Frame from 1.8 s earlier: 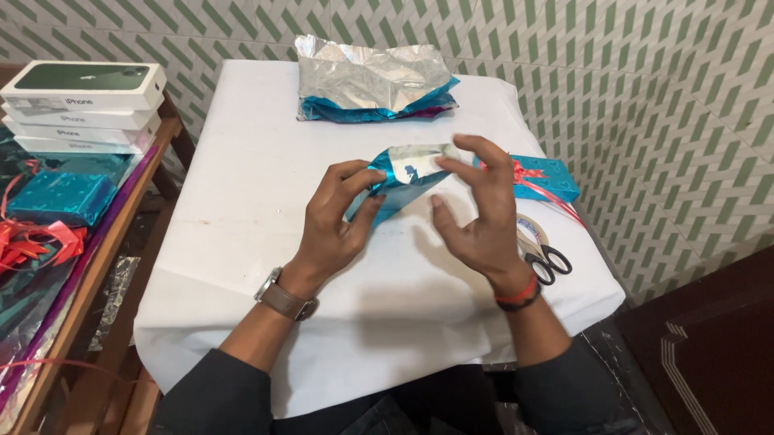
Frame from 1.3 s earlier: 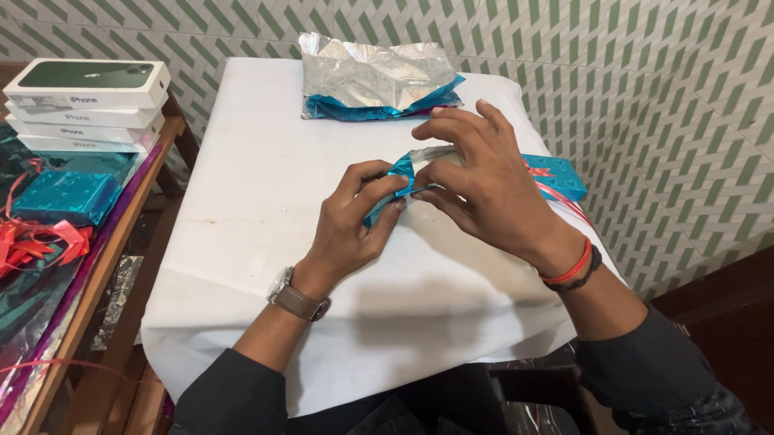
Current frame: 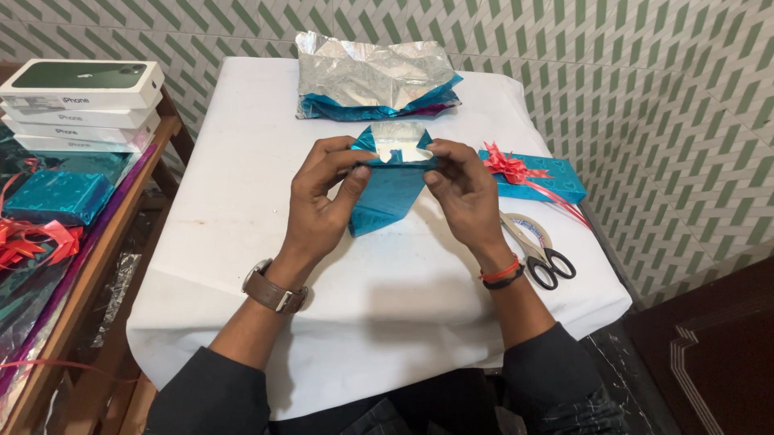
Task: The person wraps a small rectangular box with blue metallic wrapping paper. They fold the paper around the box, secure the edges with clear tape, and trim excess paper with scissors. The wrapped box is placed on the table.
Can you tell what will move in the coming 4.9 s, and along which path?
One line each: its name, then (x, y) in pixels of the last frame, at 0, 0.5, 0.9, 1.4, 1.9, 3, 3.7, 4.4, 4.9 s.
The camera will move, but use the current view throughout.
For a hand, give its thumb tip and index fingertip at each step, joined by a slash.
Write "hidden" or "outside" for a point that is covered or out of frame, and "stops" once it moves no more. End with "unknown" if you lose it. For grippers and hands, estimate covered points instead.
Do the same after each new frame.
left hand: (367, 171)/(375, 159) (387, 178)/(397, 158) (371, 179)/(369, 158) (373, 172)/(379, 162) (383, 183)/(372, 150) (361, 171)/(362, 172) (373, 179)/(367, 159) (363, 160)/(362, 139) (364, 154)/(364, 135)
right hand: (428, 173)/(431, 149) (424, 172)/(421, 153) (429, 171)/(425, 152) (429, 168)/(425, 157) (428, 170)/(423, 160) (427, 170)/(423, 158) (425, 171)/(421, 158) (423, 155)/(421, 137) (416, 148)/(409, 136)

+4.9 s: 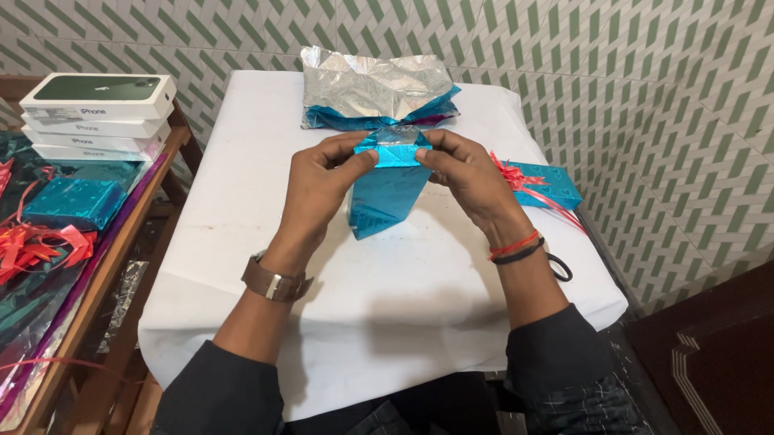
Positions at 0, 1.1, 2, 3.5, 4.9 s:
box in blue metallic wrapping paper: (388, 187) (391, 184) (389, 182) (405, 177) (394, 173)
left hand: (371, 159)/(370, 141) (370, 150)/(366, 142) (369, 149)/(377, 138) (386, 164)/(400, 132) (388, 159)/(388, 138)
right hand: (421, 153)/(413, 142) (422, 147)/(435, 147) (427, 144)/(420, 138) (433, 136)/(424, 141) (513, 233)/(519, 220)

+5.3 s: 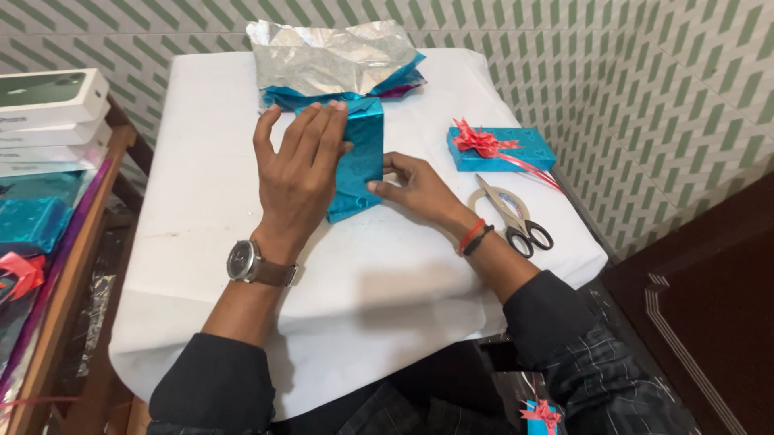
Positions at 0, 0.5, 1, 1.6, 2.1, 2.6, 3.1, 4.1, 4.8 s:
box in blue metallic wrapping paper: (353, 157) (403, 147) (390, 174) (393, 171) (389, 166) (392, 168) (391, 186) (390, 146) (385, 146)
left hand: (348, 135)/(344, 103) (383, 202)/(359, 196) (415, 214)/(402, 205) (386, 201)/(392, 196) (377, 192)/(375, 199) (381, 200)/(375, 205) (375, 165)/(357, 134) (382, 137)/(356, 114) (385, 140)/(355, 117)
right hand: (366, 190)/(367, 166) (410, 128)/(402, 99) (378, 156)/(364, 139) (376, 137)/(374, 140) (374, 143)/(366, 131) (374, 141)/(369, 131) (357, 146)/(364, 147) (405, 164)/(418, 129) (411, 111)/(414, 103)

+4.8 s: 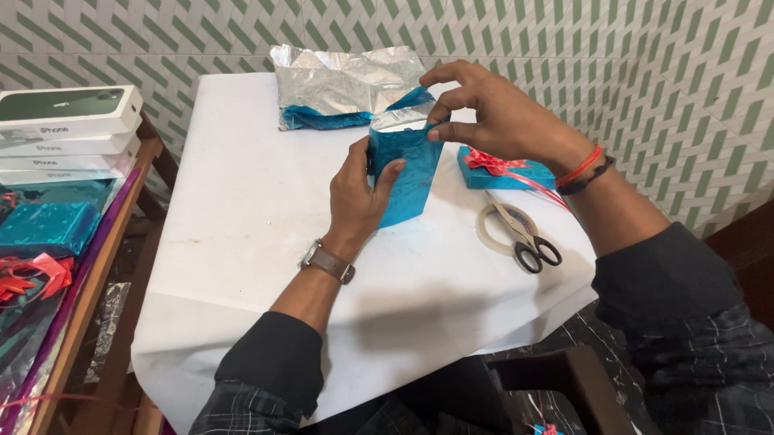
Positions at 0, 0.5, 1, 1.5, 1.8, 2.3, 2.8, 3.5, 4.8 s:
box in blue metallic wrapping paper: (405, 168) (399, 190) (408, 174) (411, 172) (410, 174) (410, 177) (416, 190) stops
left hand: (405, 162)/(377, 138) (404, 165)/(358, 122) (410, 165)/(378, 136) (407, 163)/(383, 135) (408, 158)/(383, 138) (404, 158)/(381, 138) (445, 163)/(446, 118) (442, 150)/(432, 139) (434, 139)/(447, 133)
right hand: (432, 136)/(435, 128) (373, 143)/(393, 140) (405, 101)/(411, 103) (435, 170)/(451, 119) (438, 152)/(450, 134) (439, 157)/(445, 133) (438, 160)/(441, 134) stops

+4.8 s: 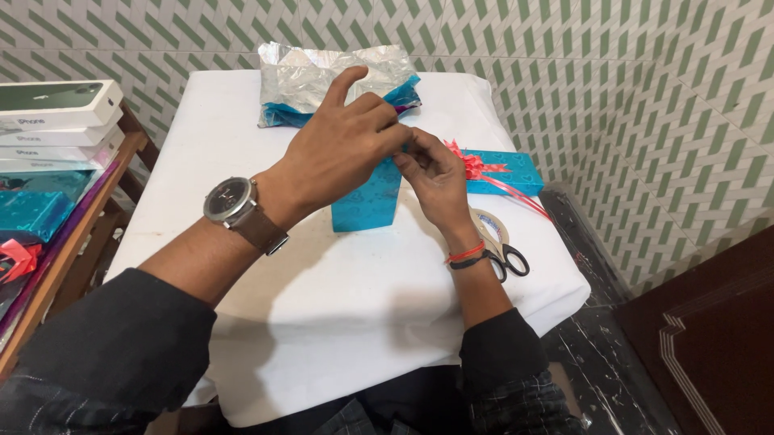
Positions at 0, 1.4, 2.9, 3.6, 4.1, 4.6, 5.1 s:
left hand: (386, 139)/(400, 134) (333, 168)/(319, 150) (341, 144)/(346, 139) (340, 147)/(349, 142) (343, 151)/(344, 144) (353, 165)/(374, 121) (348, 172)/(368, 132)
right hand: (399, 159)/(400, 133) (403, 157)/(404, 149) (392, 142)/(383, 125) (400, 143)/(390, 137) (403, 133)/(395, 133) (404, 136)/(396, 137) (455, 151)/(453, 152)

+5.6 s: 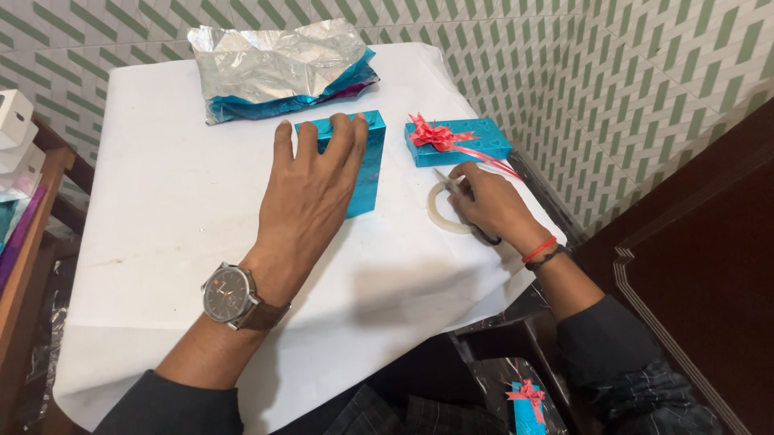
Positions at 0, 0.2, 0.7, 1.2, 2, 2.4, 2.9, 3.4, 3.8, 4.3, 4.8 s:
box in blue metallic wrapping paper: (362, 167) (360, 166) (359, 158) (364, 155) (367, 149) (370, 152) (372, 153) (373, 156) (373, 152) stops
black-handled scissors: (466, 203) (470, 218) (442, 186) (416, 196) (449, 203) (448, 182) (430, 188) (441, 186) (450, 254) (430, 233) (458, 219)
roll of clear tape: (453, 207) (449, 206) (417, 150) (406, 151) (373, 202) (382, 210) stops
left hand: (328, 165)/(353, 113) (330, 165)/(352, 111) (356, 168)/(365, 123) (353, 167)/(358, 141) (355, 161)/(349, 139) (377, 175)/(347, 145) (378, 173)/(349, 144) (379, 174)/(347, 145) (377, 174)/(348, 142) (375, 174)/(352, 145) (354, 162)/(348, 146)
right hand: (450, 199)/(455, 178) (444, 210)/(454, 184) (408, 185)/(419, 173) (377, 193)/(393, 177) (442, 167)/(418, 181) (423, 174)/(421, 185) (452, 166)/(421, 166) (439, 210)/(435, 170) (512, 241)/(424, 208) (474, 214)/(404, 190) (428, 235)/(423, 218)

